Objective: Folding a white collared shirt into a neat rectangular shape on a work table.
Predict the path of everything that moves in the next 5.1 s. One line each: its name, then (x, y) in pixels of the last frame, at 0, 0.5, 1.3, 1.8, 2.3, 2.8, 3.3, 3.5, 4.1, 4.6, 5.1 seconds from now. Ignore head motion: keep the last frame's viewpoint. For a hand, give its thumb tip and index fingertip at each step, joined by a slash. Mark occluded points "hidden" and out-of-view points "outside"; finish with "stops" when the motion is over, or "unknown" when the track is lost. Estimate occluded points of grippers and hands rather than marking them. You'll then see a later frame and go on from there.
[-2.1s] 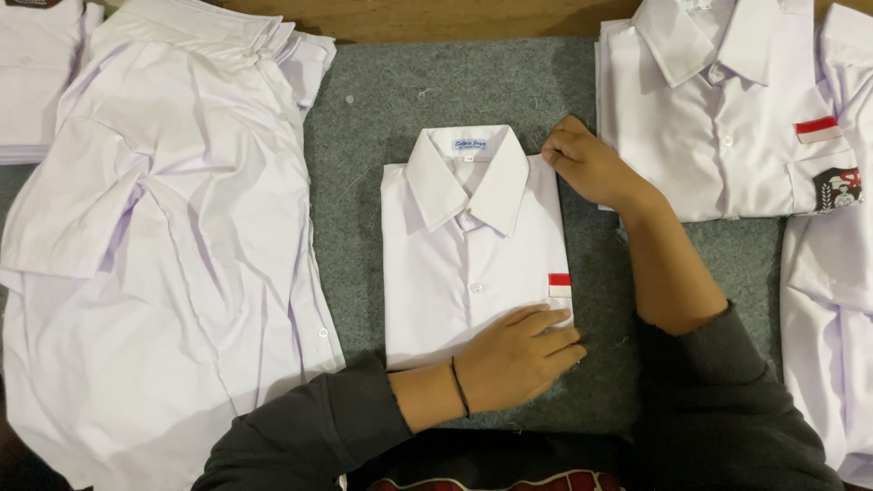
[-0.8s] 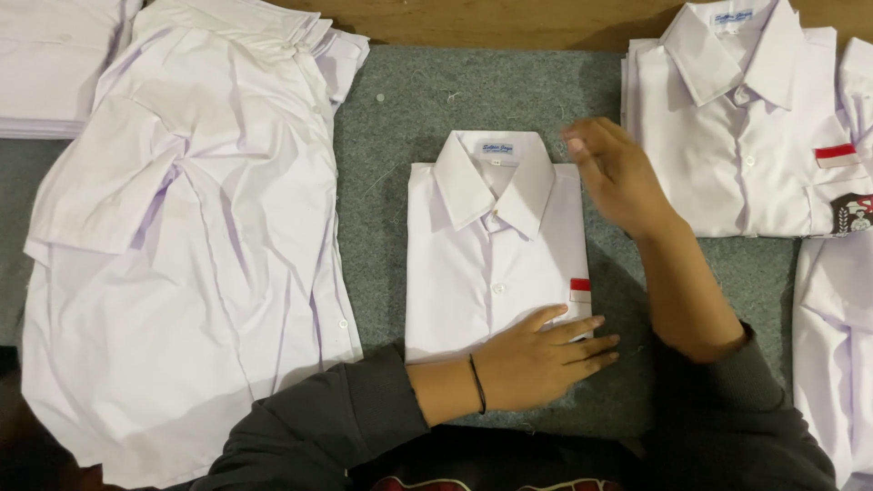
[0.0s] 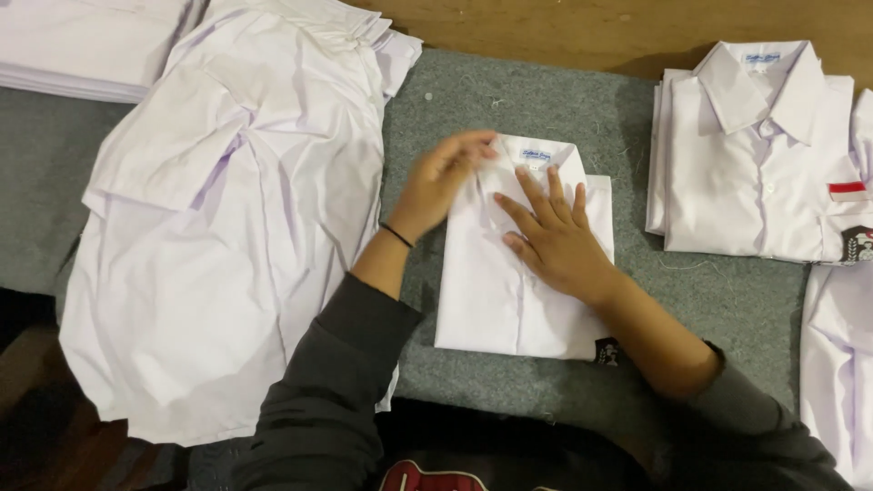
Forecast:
left hand: (477, 154)/(492, 133) (456, 162)/(462, 158) (467, 161)/(472, 158) (466, 154)/(468, 159) (469, 137)/(472, 148) (469, 149)/(467, 161) (475, 143)/(480, 154) (474, 145)/(470, 163) (467, 143)/(454, 163) (472, 158)/(462, 157) (469, 153)/(468, 158)
right hand: (508, 237)/(498, 198) (437, 364)/(422, 313) (443, 359)/(428, 311) (440, 355)/(425, 305) (442, 356)/(428, 306) (441, 355)/(426, 305) (442, 354)/(425, 305) (440, 355)/(427, 305) (442, 356)/(428, 307) (446, 360)/(426, 311) (609, 176)/(604, 169)

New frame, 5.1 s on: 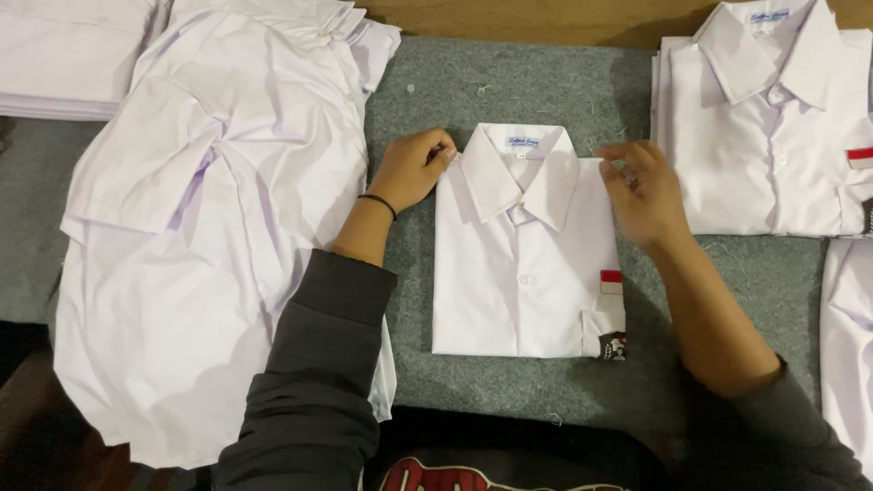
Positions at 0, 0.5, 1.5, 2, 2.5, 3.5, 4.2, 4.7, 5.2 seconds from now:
left hand: (454, 150)/(454, 154) (451, 154)/(448, 153) (448, 170)/(447, 144) (517, 320)/(519, 267) (505, 315)/(481, 255) (523, 227)/(493, 174) (486, 201)/(445, 168) (513, 198)/(469, 149) (499, 247)/(471, 192)
right hand: (604, 163)/(598, 155) (606, 160)/(601, 158) (626, 175)/(625, 168) (523, 322)/(538, 270) (574, 304)/(603, 249) (532, 229)/(553, 180) (590, 203)/(603, 170) (531, 195)/(555, 153) (553, 265)/(580, 207)

